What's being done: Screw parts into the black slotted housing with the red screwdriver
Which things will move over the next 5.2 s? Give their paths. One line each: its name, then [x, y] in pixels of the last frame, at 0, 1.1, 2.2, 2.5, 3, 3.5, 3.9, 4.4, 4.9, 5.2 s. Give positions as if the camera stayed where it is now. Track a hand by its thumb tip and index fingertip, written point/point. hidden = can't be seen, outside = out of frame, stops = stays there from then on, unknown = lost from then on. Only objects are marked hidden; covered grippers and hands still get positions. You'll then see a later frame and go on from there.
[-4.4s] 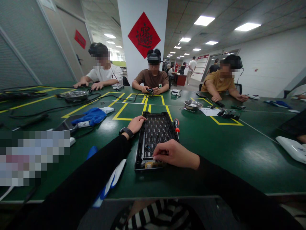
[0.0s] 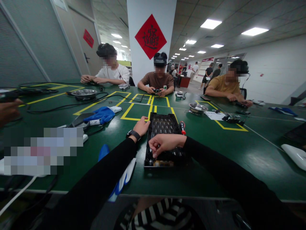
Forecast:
red and black screwdriver: [183, 128] [183, 128] [191, 119] [182, 110] [176, 116] [171, 119] [169, 122] [171, 123] [169, 123] [171, 125]
left hand: [149, 121]/[148, 119] [149, 121]/[148, 120] [146, 103]/[149, 106] [166, 109]/[172, 121] [164, 141]/[161, 148] [170, 156]/[163, 149] [169, 158]/[162, 154] [170, 156]/[163, 152] [169, 156]/[162, 151] [171, 158]/[164, 152]
right hand: [155, 158]/[156, 150] [168, 119]/[171, 120] [194, 114]/[186, 120] [187, 109]/[178, 108] [179, 120]/[169, 112] [172, 130]/[163, 125] [173, 131]/[162, 128] [170, 136]/[167, 130] [170, 135]/[163, 128] [169, 139]/[167, 129]

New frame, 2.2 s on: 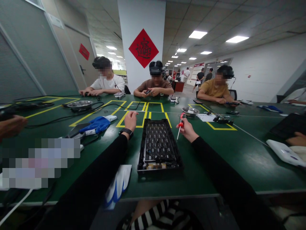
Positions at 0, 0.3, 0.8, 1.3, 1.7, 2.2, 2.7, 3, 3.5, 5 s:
red and black screwdriver: [182, 123] [169, 115] [163, 122] [159, 125] [158, 128] [160, 129] [158, 129] [160, 130] [159, 128] [157, 129]
left hand: [138, 111]/[141, 113] [154, 115]/[162, 126] [152, 144]/[152, 151] [160, 158]/[155, 153] [160, 160]/[153, 157] [160, 159]/[154, 155] stops
right hand: [183, 118]/[177, 124] [172, 115]/[165, 114] [164, 125]/[157, 119] [159, 134]/[152, 131] [160, 135]/[151, 133] [158, 140]/[156, 135] [158, 139]/[152, 133] [156, 143]/[155, 134] [159, 137]/[151, 133] [159, 136]/[151, 134]

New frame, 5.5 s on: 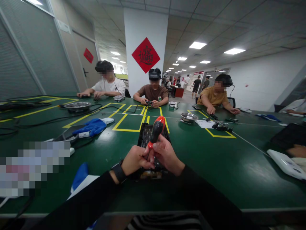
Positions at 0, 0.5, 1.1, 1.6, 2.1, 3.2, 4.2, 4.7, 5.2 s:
right hand: [154, 145]/[151, 137] [153, 146]/[149, 139] [154, 145]/[146, 140] [151, 150]/[150, 138] [154, 145]/[146, 139] [152, 149]/[149, 142] stops

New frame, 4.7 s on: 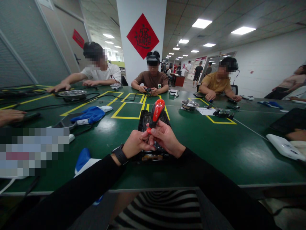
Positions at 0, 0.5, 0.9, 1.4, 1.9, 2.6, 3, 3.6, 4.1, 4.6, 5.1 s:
red and black screwdriver: [155, 118] [154, 118] [155, 119] [154, 119] [156, 119] [157, 118] [154, 117] [180, 112] [171, 120] [168, 119] [168, 119]
left hand: [156, 150]/[150, 145] [156, 149]/[150, 145] [156, 150]/[150, 146] [156, 150]/[150, 145] [154, 151]/[150, 145] [155, 151]/[149, 146] [156, 150]/[150, 145] [150, 130]/[144, 138] [143, 127]/[135, 135] [145, 133]/[138, 138] [146, 133]/[138, 138]
right hand: [152, 131]/[148, 126] [153, 131]/[146, 124] [151, 134]/[151, 125] [153, 130]/[146, 125] [152, 132]/[149, 124] [151, 133]/[151, 123] [153, 130]/[149, 123] [180, 112]/[175, 116] [172, 124]/[176, 130] [154, 135]/[153, 133] [158, 142]/[156, 140]

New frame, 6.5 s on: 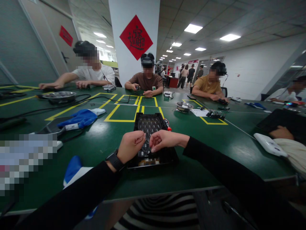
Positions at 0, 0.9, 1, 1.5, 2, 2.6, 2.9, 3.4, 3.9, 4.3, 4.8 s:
red and black screwdriver: [168, 126] [169, 122] [172, 112] [166, 110] [160, 114] [160, 117] [161, 118] stops
left hand: [145, 137]/[135, 143] [145, 134]/[146, 131] [140, 131]/[144, 133] [160, 136]/[160, 136] [159, 148]/[157, 148] stops
right hand: [153, 149]/[151, 145] [168, 123]/[171, 127] [170, 114]/[169, 118] [168, 115]/[160, 109] [162, 124]/[154, 120] [161, 127]/[154, 124] [162, 127]/[155, 123] [162, 126]/[155, 125] [164, 125]/[153, 124] [163, 128]/[158, 124] [164, 125]/[155, 124]

